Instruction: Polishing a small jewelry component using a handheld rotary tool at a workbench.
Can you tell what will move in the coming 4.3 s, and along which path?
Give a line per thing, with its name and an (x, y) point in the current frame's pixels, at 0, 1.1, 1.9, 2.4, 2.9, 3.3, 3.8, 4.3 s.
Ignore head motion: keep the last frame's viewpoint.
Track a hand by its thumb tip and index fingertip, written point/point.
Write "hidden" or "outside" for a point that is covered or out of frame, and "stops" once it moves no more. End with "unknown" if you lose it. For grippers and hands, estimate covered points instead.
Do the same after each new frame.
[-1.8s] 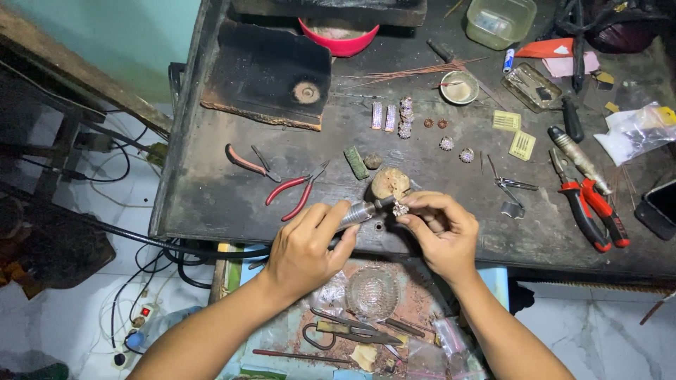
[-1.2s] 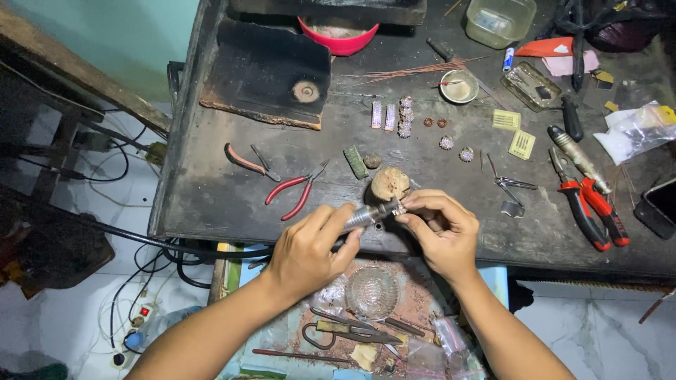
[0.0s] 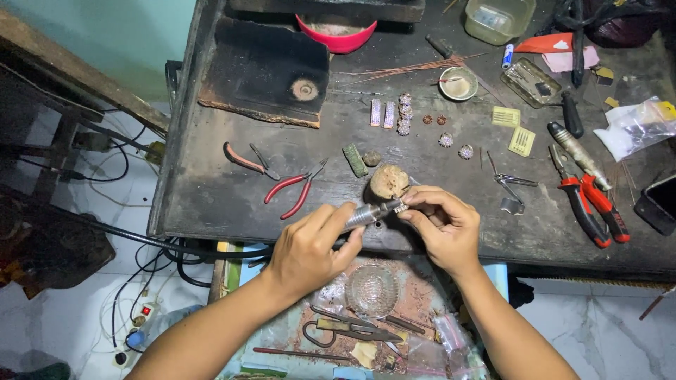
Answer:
left hand: (361, 229)/(356, 209) (355, 223)/(350, 204) (359, 226)/(354, 206) (361, 228)/(356, 210) (350, 221)/(345, 204) (351, 225)/(347, 209) (352, 227)/(348, 211) (357, 232)/(352, 217)

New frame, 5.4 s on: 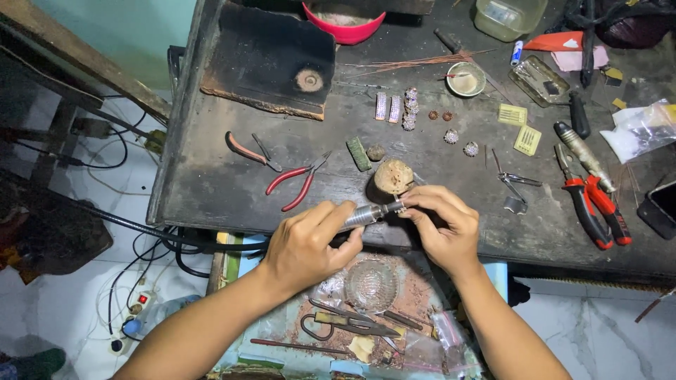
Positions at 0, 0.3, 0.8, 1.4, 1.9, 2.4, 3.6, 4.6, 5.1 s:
silver rotary tool handpiece: (362, 216) (357, 209) (356, 207) (363, 215) (358, 209) (359, 210) (359, 212) (358, 209) (353, 204)
left hand: (359, 226)/(355, 209) (353, 219)/(349, 203) (352, 219)/(348, 201) (358, 226)/(354, 209) (354, 220)/(350, 202) (354, 221)/(350, 204) (356, 223)/(352, 205) (355, 219)/(352, 203) (349, 215)/(345, 199)

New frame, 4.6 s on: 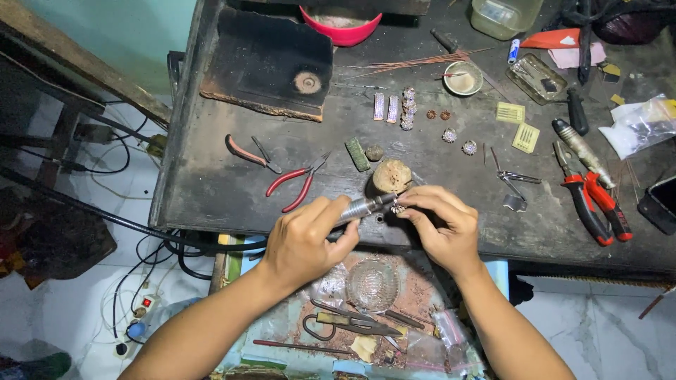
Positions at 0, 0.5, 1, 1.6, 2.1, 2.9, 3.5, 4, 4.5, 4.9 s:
right hand: (400, 204)/(402, 203) (399, 205)/(401, 204) (396, 214)/(414, 213) (392, 213)/(397, 207) stops

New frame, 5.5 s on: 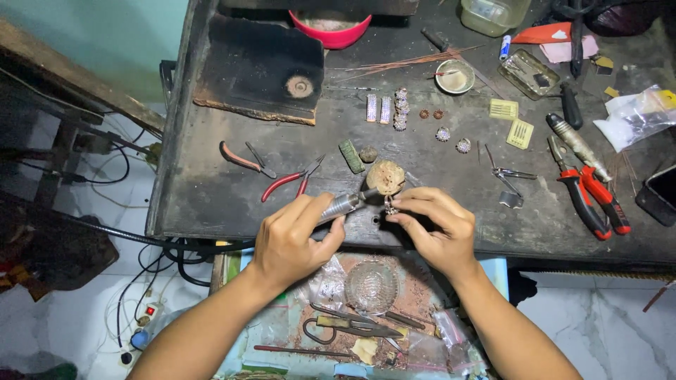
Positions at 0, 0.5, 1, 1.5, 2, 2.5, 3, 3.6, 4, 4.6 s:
silver rotary tool handpiece: (341, 206) (349, 213) (355, 220) (350, 214) (354, 217) (355, 218) (353, 216) (360, 220) stops
left hand: (342, 216)/(337, 202) (349, 223)/(341, 207) (352, 228)/(347, 212) (349, 223)/(342, 206) (352, 225)/(345, 209) (353, 226)/(347, 210) (355, 229)/(349, 209) (361, 234)/(355, 213) stops
right hand: (390, 209)/(394, 204) (394, 208)/(405, 200) (394, 208)/(403, 203) (396, 208)/(406, 203) (398, 208)/(408, 203) (398, 208)/(408, 205) stops

